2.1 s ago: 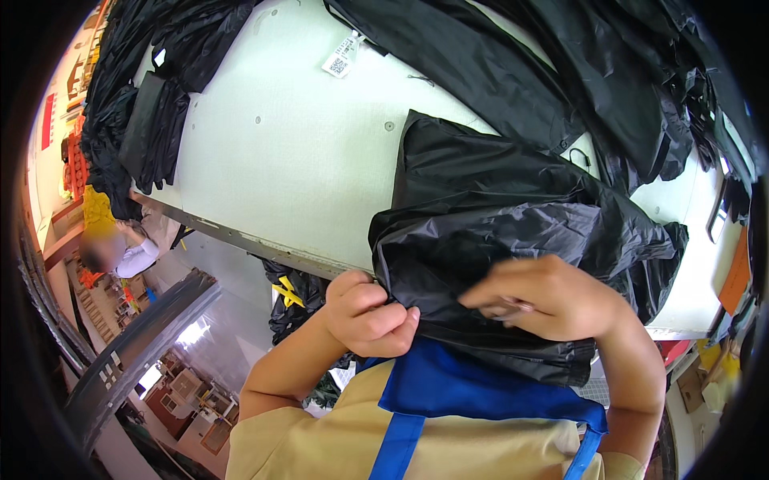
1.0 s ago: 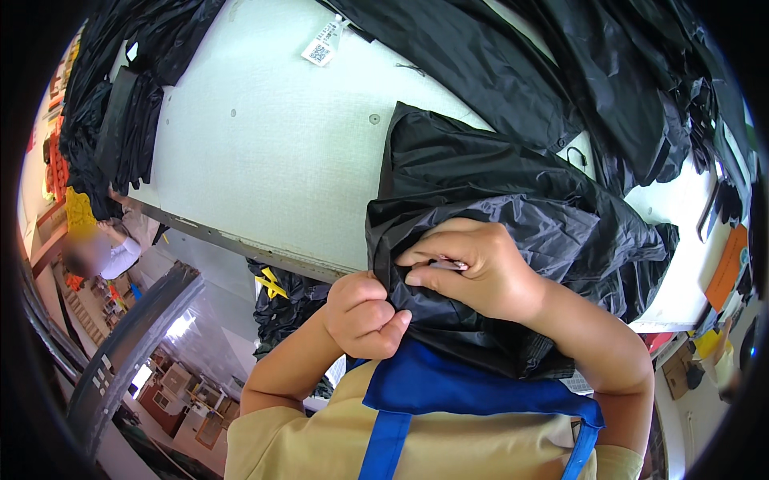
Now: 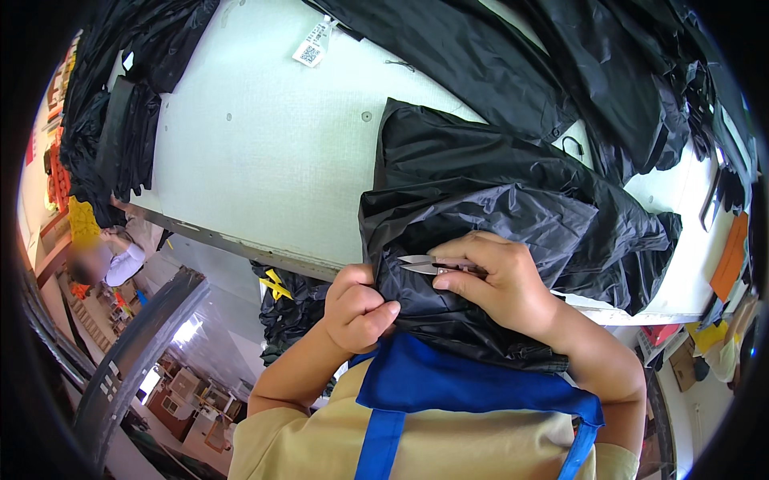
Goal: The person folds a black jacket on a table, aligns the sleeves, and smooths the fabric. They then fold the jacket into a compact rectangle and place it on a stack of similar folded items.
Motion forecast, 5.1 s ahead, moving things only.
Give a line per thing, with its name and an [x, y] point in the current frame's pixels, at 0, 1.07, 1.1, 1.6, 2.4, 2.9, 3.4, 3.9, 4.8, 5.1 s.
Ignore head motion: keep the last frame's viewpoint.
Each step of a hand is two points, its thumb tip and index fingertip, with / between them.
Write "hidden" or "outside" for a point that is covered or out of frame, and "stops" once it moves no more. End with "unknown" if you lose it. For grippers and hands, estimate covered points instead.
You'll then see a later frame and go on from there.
black jacket: [499, 216] [500, 213] [499, 213] [496, 212] [494, 209] [521, 225] [518, 227] [531, 231] [608, 225] [556, 271]
thread snips: [439, 264] [437, 255] [437, 257] [425, 268] [431, 260] [636, 118] [611, 141] stops
left hand: [404, 308]/[397, 307] [397, 299]/[393, 308] [397, 299]/[393, 308] [398, 300]/[396, 305] [400, 305]/[396, 305] [396, 249]/[404, 239] [386, 223]/[370, 186] [407, 202]/[373, 166] [522, 284]/[584, 261] [536, 270]/[581, 238]
right hand: [438, 283]/[435, 256] [432, 278]/[430, 255] [433, 279]/[431, 255] [426, 283]/[424, 259] [427, 275]/[426, 260] [633, 127]/[639, 112] [546, 270]/[573, 243] [574, 200]/[589, 208] [704, 241]/[704, 222] [502, 383]/[509, 379]

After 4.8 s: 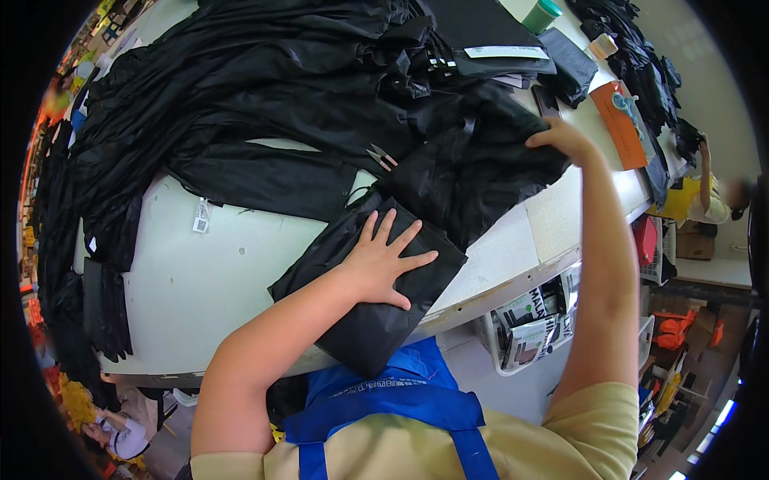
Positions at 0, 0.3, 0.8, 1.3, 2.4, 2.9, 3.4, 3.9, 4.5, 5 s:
black jacket: [427, 216] [382, 270] [348, 290] [320, 289] [339, 293] [343, 304] [384, 273] stops
left hand: [405, 305]/[436, 254] [405, 287]/[421, 242] [283, 343]/[287, 317] [272, 330]/[276, 298] [344, 329]/[353, 318] [368, 346]/[376, 334] [344, 308]/[338, 299] [328, 306]/[325, 294] [317, 303]/[318, 293] [315, 304]/[307, 294]
right hand: [529, 144]/[528, 134] [393, 369]/[390, 361] [358, 382]/[344, 366] [299, 337]/[305, 297] [385, 288]/[392, 246] [363, 360]/[383, 309] [394, 321]/[422, 280] [395, 318]/[421, 275] stops

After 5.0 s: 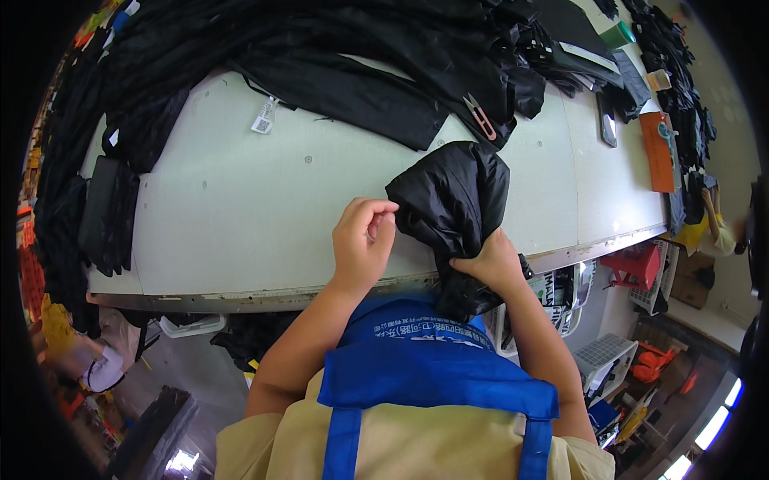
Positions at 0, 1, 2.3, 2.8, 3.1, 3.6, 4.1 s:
black jacket: [457, 210] [454, 213] [597, 238] [613, 166] [428, 173] [388, 257] [396, 224]
black packaging pouch: [567, 31] [567, 31] [648, 34] [349, 162] [317, 200] [304, 184] [296, 177]
left hand: [394, 225]/[390, 212] [319, 184]/[309, 185] outside [376, 290]/[383, 277] [369, 308]/[368, 302] [319, 247]/[317, 231] [333, 275]/[334, 248]
right hand: [454, 263]/[485, 221] [454, 263]/[486, 226] [591, 262]/[594, 244] [611, 205]/[607, 169] [447, 220]/[470, 180] [448, 252]/[402, 222] [431, 244]/[426, 186]

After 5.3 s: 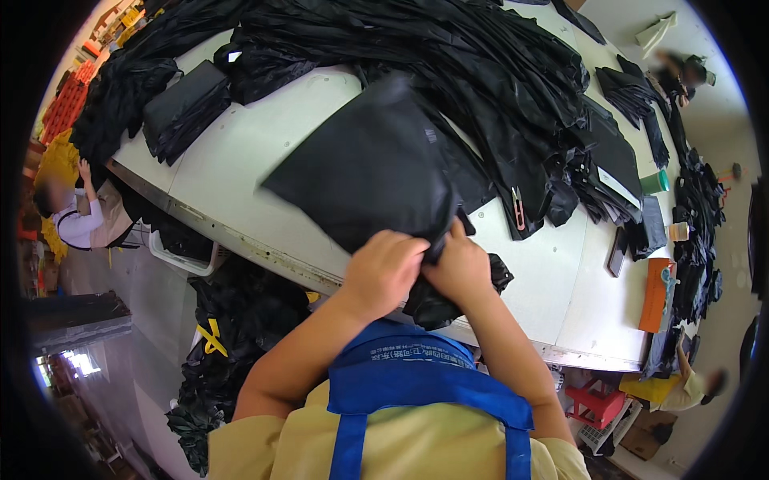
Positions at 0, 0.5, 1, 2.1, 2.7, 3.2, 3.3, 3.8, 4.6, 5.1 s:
black jacket: [439, 300] [452, 268] [478, 259] [428, 279] [411, 292] [384, 307] [382, 306] [378, 309] [358, 326] [397, 328]
black packaging pouch: [367, 168] [462, 144] [476, 161] [428, 195] [400, 212] [396, 227] [387, 223] [381, 226] [361, 244] [374, 251]
left hand: [409, 261]/[415, 247] [400, 229]/[405, 200] [411, 251]/[415, 215] [384, 250]/[421, 257] [374, 262]/[410, 267] [358, 270]/[385, 275] [353, 273]/[373, 266] [366, 301]/[363, 265] [356, 319]/[351, 282] [352, 332]/[343, 283]
right hand: [427, 260]/[439, 240] [451, 218]/[474, 204] [490, 237]/[483, 230] [439, 220]/[449, 197] [397, 211]/[404, 178] [368, 244]/[376, 207] [364, 247]/[373, 212] [345, 239]/[355, 207] [318, 232]/[332, 205] [415, 258]/[434, 239]

